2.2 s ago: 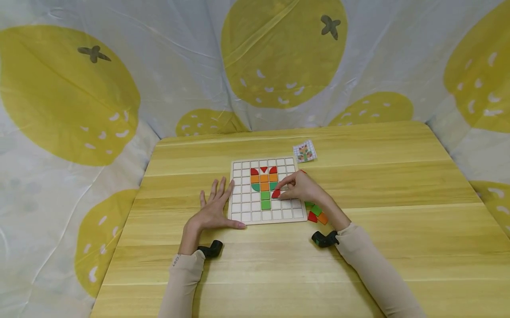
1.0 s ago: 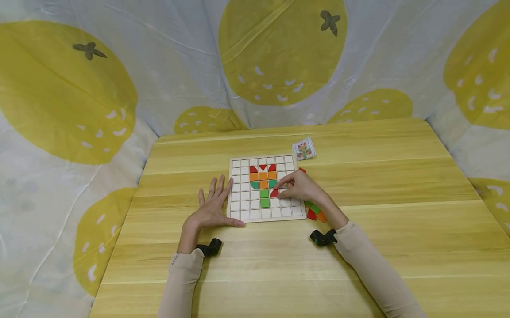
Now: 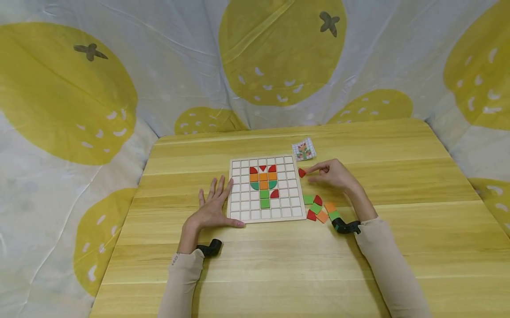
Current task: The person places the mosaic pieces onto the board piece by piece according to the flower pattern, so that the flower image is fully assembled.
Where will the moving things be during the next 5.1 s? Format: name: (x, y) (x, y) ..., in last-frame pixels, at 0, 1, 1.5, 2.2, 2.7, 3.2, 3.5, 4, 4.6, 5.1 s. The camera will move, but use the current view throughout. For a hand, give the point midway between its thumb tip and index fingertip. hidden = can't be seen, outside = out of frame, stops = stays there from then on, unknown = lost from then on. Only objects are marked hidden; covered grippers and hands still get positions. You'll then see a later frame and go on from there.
green square tile: (308, 199) (310, 186) (311, 189) (313, 188) (289, 191) (285, 192) stops
right hand: (303, 177) (305, 187) (306, 186) (310, 190) (287, 193) (283, 193) (281, 194) (292, 187) (313, 197) (309, 197)

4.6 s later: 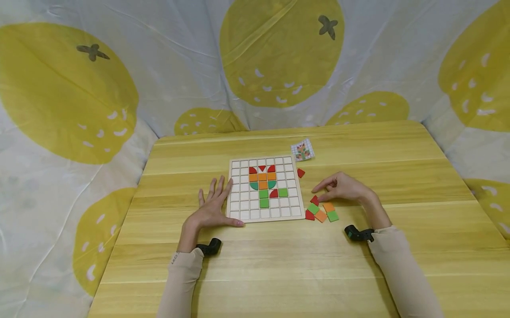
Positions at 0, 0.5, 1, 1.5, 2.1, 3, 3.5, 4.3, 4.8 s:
red quarter-circle tile: (315, 201) (311, 199) (309, 198) (310, 195) (307, 192) (285, 201) stops
orange square tile: (328, 207) (328, 207) (328, 207) (328, 207) (328, 207) (328, 207) (328, 207) (328, 207) (320, 191)
right hand: (312, 197) (308, 197) (305, 195) (306, 196) (300, 194) (280, 202) (283, 198) (321, 202) (317, 193)

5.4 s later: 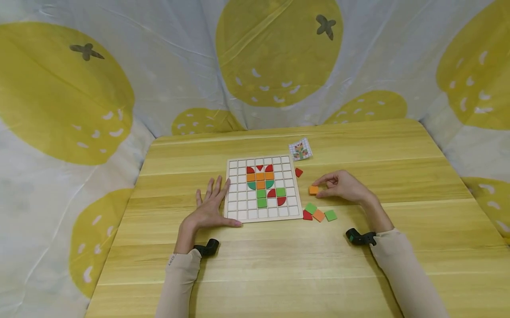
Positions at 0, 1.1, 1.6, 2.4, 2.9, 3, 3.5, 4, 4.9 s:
orange square tile: (313, 190) (275, 201) stops
right hand: (310, 192) (271, 202) (269, 203) (274, 195) (296, 172) (296, 172) (294, 172) (295, 172) (295, 178)

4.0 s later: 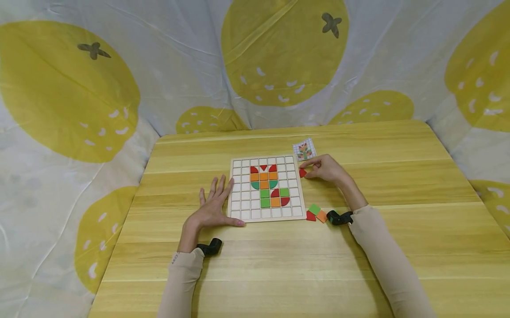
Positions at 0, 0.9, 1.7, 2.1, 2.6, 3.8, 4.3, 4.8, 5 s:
red quarter-circle tile: (302, 173) (304, 176) (300, 175) (264, 187) (253, 195) stops
right hand: (298, 172) (299, 178) (293, 176) (258, 190) (247, 196) (246, 196) (260, 192) (304, 199) (306, 207)

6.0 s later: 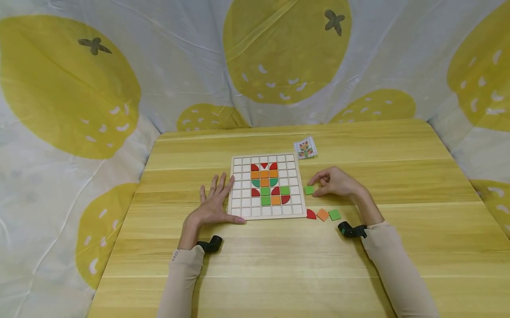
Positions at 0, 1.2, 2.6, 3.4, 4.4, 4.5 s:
green square tile: (309, 190) (247, 193) stops
red quarter-circle tile: (311, 215) (311, 215) (311, 215) (311, 215) (314, 193) (315, 193)
right hand: (307, 191) (243, 195) (251, 188) (304, 200) (310, 191) (311, 193)

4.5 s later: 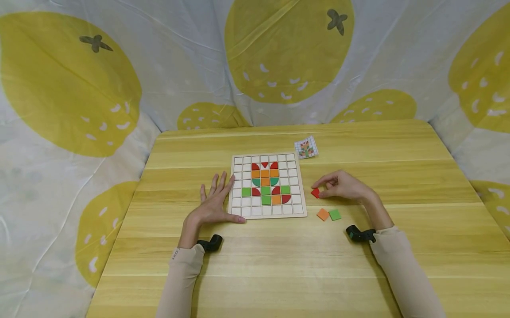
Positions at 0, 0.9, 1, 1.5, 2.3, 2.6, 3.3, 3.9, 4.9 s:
red quarter-circle tile: (316, 193) (315, 193) (315, 193) (314, 195) (264, 193) (247, 202) stops
right hand: (312, 193) (316, 194) (314, 193) (313, 197) (262, 195) (244, 205) (242, 204) (241, 203) (264, 190)

